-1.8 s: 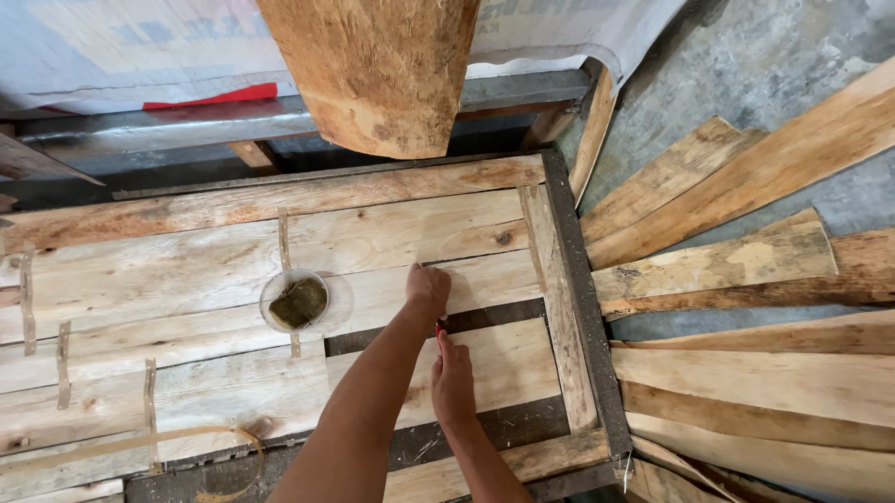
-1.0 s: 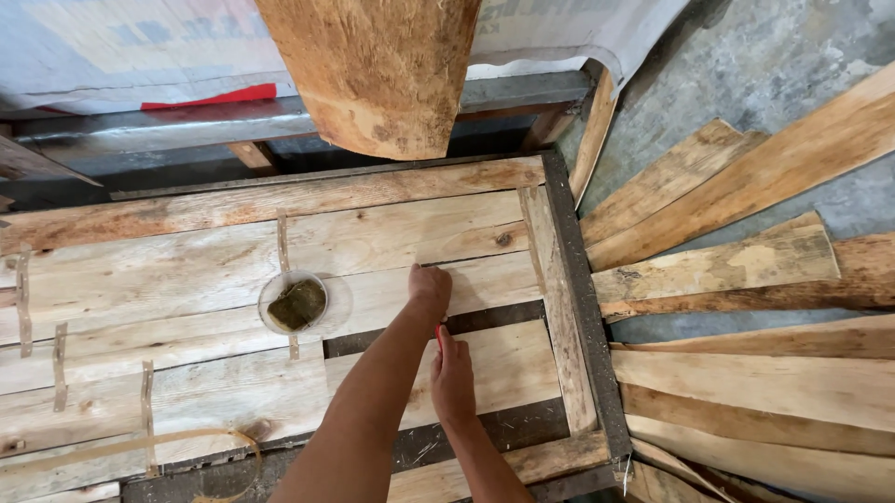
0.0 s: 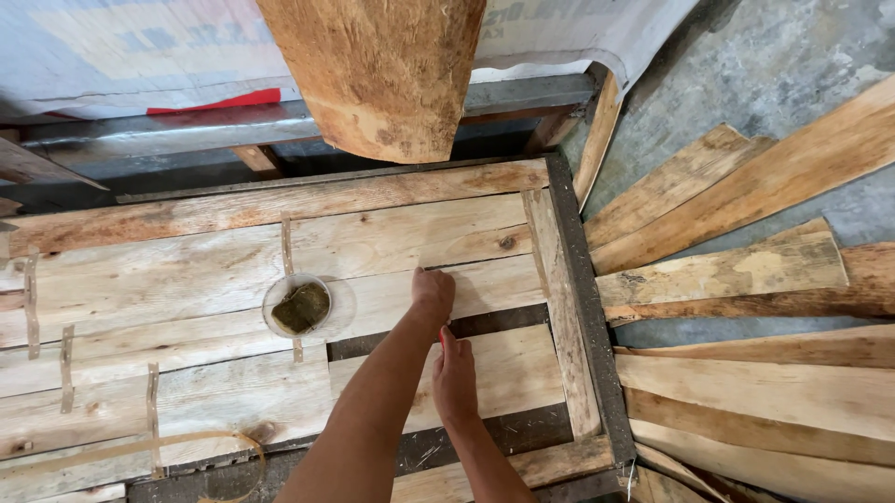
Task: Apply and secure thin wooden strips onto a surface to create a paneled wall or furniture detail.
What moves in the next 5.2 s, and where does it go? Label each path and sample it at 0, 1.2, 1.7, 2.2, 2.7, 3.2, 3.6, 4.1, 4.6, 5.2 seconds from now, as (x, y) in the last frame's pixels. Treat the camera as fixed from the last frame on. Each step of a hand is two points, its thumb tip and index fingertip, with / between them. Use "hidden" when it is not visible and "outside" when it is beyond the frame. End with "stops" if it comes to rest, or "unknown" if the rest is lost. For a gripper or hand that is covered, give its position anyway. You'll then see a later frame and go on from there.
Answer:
red utility knife: (445, 334) (445, 346) (446, 342) (451, 355) (466, 367) (428, 346) (415, 348) (414, 349) (418, 355) (422, 354)
left hand: (445, 318)/(441, 298) (443, 309)/(441, 291) (441, 319)/(438, 296) (443, 320)/(436, 294) (422, 303)/(428, 299) (418, 327)/(420, 305) (417, 329)/(418, 304) (415, 328)/(419, 303) (411, 325)/(422, 303) (409, 322)/(419, 303)
right hand: (440, 351)/(446, 325) (443, 365)/(447, 334) (440, 351)/(445, 323) (450, 372)/(452, 344) (461, 365)/(467, 334) (444, 346)/(444, 313) stops

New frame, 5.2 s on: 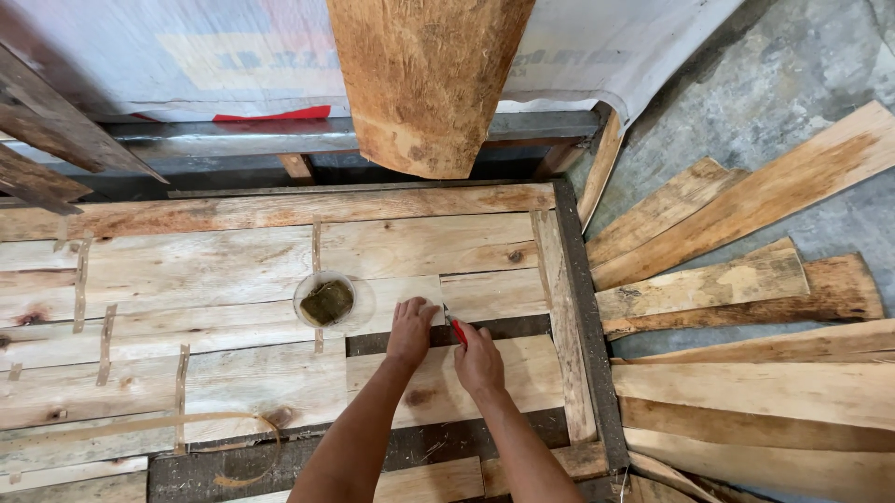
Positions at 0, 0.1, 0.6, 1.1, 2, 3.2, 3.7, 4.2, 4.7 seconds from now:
red utility knife: (457, 330) (458, 330) (463, 340) (463, 363) (468, 369) (468, 369) (468, 369) (475, 388) (461, 454)
left hand: (427, 323)/(437, 307) (426, 323)/(436, 306) (427, 323)/(437, 307) (433, 327)/(435, 324) (443, 325)/(439, 293) (443, 328)/(445, 299) (427, 333)/(432, 313) (449, 387)/(451, 374) (443, 440)/(448, 424)
right hand: (461, 344)/(459, 318) (461, 345)/(459, 319) (463, 343)/(462, 321) (459, 370)/(463, 365) (453, 343)/(458, 313) (467, 331)/(473, 299) (466, 332)/(472, 299) (468, 333)/(472, 299) (471, 342)/(480, 311)

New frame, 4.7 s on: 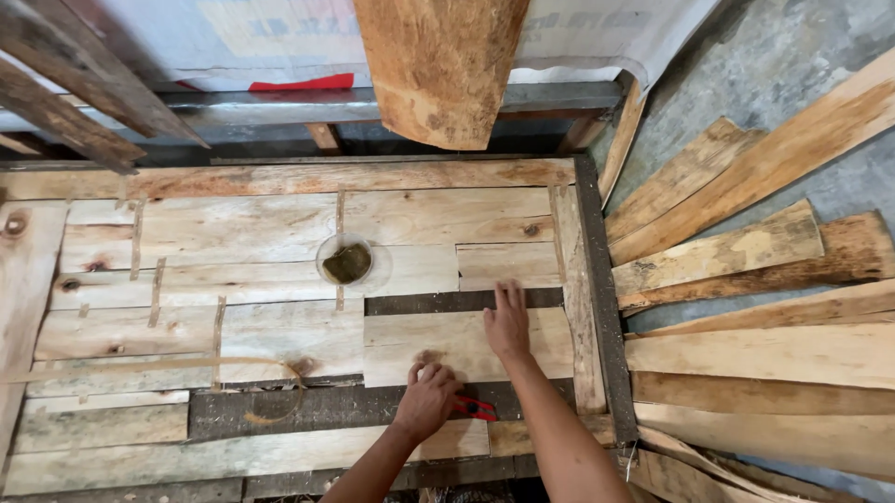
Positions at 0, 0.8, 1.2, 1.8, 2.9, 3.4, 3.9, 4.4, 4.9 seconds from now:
left hand: (452, 398)/(458, 385) (409, 350)/(385, 330) (406, 339)/(382, 319) (408, 337)/(388, 313) (410, 337)/(389, 314) (387, 349)/(360, 336) (382, 349)/(362, 345) (384, 349)/(365, 340) (382, 348)/(364, 337)
right hand: (485, 309)/(495, 280) (534, 333)/(567, 318) (537, 325)/(567, 308) (529, 325)/(552, 307) (538, 348)/(557, 330) stops

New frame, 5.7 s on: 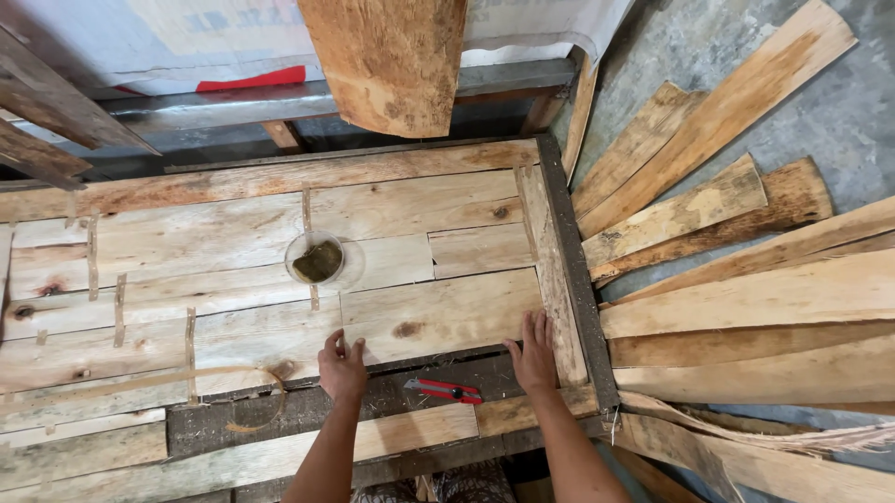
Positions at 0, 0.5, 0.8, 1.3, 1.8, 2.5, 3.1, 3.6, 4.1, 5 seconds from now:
left hand: (363, 341)/(341, 334) (360, 340)/(339, 332) (363, 342)/(338, 331) (413, 343)/(395, 313) (414, 341)/(397, 312) (417, 346)/(398, 315) (417, 346)/(398, 313) (418, 345)/(399, 313) (410, 337)/(402, 319) (330, 397)/(311, 393)
right hand: (504, 337)/(529, 308) (502, 340)/(527, 310) (497, 334)/(527, 310) (491, 336)/(524, 311) (491, 337)/(520, 306) (482, 332)/(491, 304) (427, 283)/(431, 274) (427, 288)/(432, 286) (451, 353)/(453, 348) (392, 422)/(393, 417)

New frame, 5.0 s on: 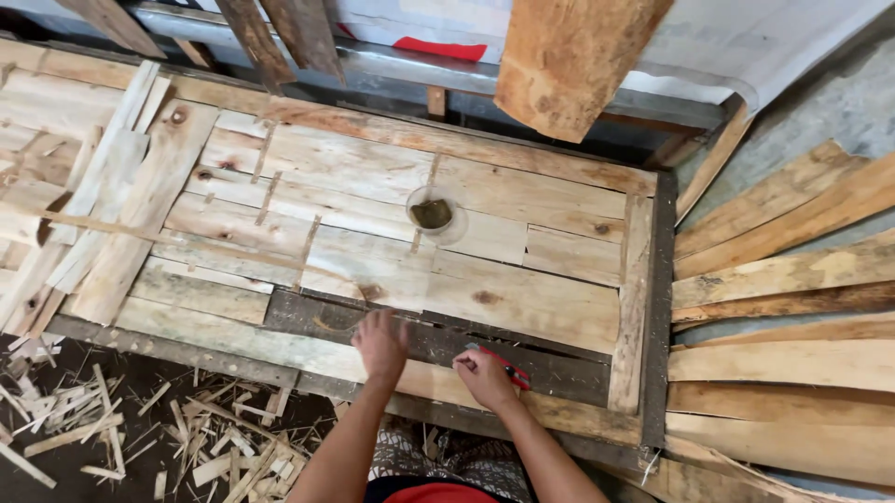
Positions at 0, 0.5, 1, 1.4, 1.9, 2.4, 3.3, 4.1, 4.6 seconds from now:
long brown paper tape strip: (217, 250) (172, 239) (186, 240) (199, 247) (200, 241) (222, 246) (218, 243) (217, 240) (228, 233)
left hand: (408, 327)/(394, 317) (373, 323)/(372, 321) (395, 330)/(394, 324) (385, 299)/(394, 281) (401, 311)/(403, 309) (397, 310)/(401, 308) (397, 305)/(399, 302) (398, 265)/(414, 273) (422, 271)/(431, 289)
right hand: (455, 367)/(456, 364) (393, 317)/(398, 313) (398, 308)/(398, 301) (434, 316)/(433, 312) (402, 311)/(410, 303) (402, 310)/(409, 307) (403, 305)/(408, 305) (422, 262)/(413, 268) (483, 232)/(479, 239)

